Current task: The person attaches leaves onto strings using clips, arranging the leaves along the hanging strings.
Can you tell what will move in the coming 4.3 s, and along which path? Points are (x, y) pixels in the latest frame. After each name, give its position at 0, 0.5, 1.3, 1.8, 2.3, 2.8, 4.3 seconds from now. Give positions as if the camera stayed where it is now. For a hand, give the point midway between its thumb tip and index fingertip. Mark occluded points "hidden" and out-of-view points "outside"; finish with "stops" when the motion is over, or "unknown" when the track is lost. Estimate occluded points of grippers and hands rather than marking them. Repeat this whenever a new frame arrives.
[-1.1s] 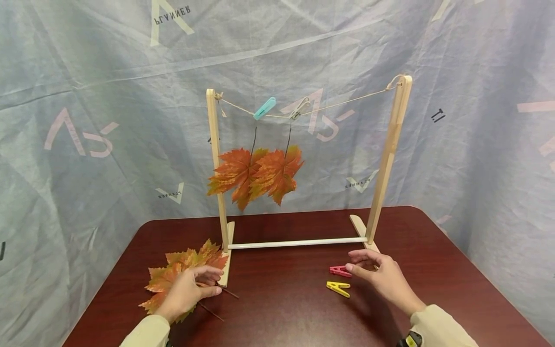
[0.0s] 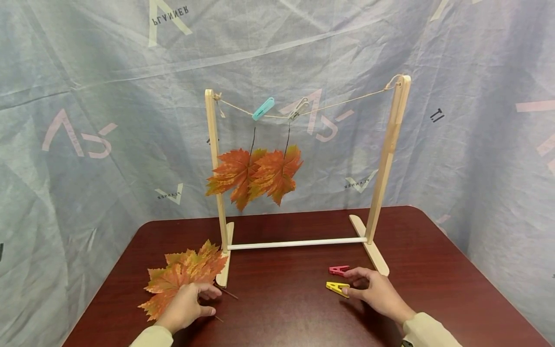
yellow clothespin: (336, 287) (336, 287) (336, 287) (336, 287) (336, 285) (333, 279) (334, 248)
orange maple leaf: (173, 285) (173, 285) (173, 285) (175, 287) (172, 290) (169, 290) (204, 298)
left hand: (230, 303) (227, 308) (227, 310) (231, 302) (235, 302) (237, 298) (262, 272)
right hand: (351, 283) (349, 286) (349, 291) (349, 290) (347, 286) (344, 279) (344, 246)

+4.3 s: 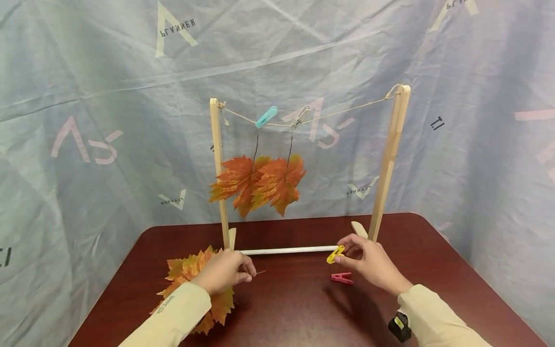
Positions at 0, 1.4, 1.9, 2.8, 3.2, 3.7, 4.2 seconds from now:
yellow clothespin: (336, 254) (331, 227) (334, 214) (344, 187) (346, 175) (350, 152) (352, 127)
orange maple leaf: (208, 303) (248, 280) (261, 267) (287, 247) (297, 238) (308, 227) (321, 207)
left hand: (264, 278) (289, 241) (299, 227) (316, 204) (322, 193) (332, 180) (339, 157)
right hand: (346, 252) (344, 226) (347, 214) (358, 185) (360, 171) (365, 148) (367, 123)

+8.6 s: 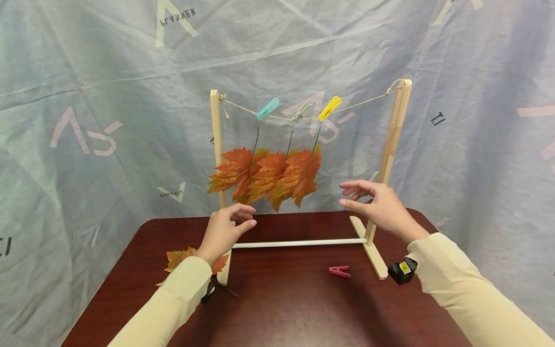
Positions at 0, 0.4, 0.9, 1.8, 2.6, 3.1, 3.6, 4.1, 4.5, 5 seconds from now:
red clothespin: (339, 271) (339, 271) (339, 271) (339, 271) (339, 271) (339, 271) (338, 271) (338, 270) (338, 262) (337, 255)
left hand: (267, 217) (254, 239) (246, 252) (244, 271) (245, 285) (245, 289) (246, 291) (244, 290) (245, 285) (249, 274)
right hand: (349, 194) (350, 212) (353, 225) (352, 242) (352, 262) (350, 268) (350, 271) (351, 272) (351, 265) (351, 258)

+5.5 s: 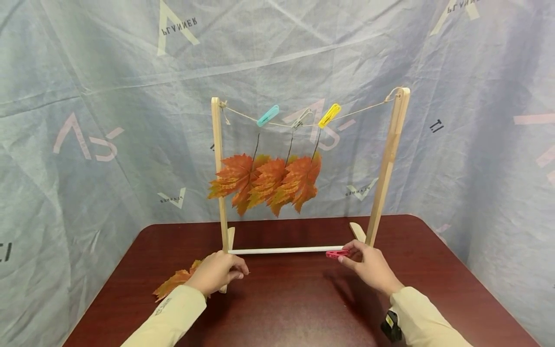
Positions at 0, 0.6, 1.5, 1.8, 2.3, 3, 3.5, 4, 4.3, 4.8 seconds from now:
red clothespin: (337, 254) (338, 239) (340, 221) (343, 214) (348, 198) (356, 177) (363, 158) (371, 137) (369, 124) (368, 109)
orange maple leaf: (179, 282) (203, 289) (236, 288) (246, 284) (267, 272) (298, 249) (319, 232) (334, 213) (340, 203) (348, 188)
left hand: (256, 274) (265, 263) (284, 243) (292, 237) (309, 222) (334, 196) (347, 177) (357, 156) (359, 144) (361, 133)
right hand: (350, 255) (346, 239) (352, 222) (355, 214) (362, 198) (370, 175) (377, 155) (386, 133) (384, 121) (382, 105)

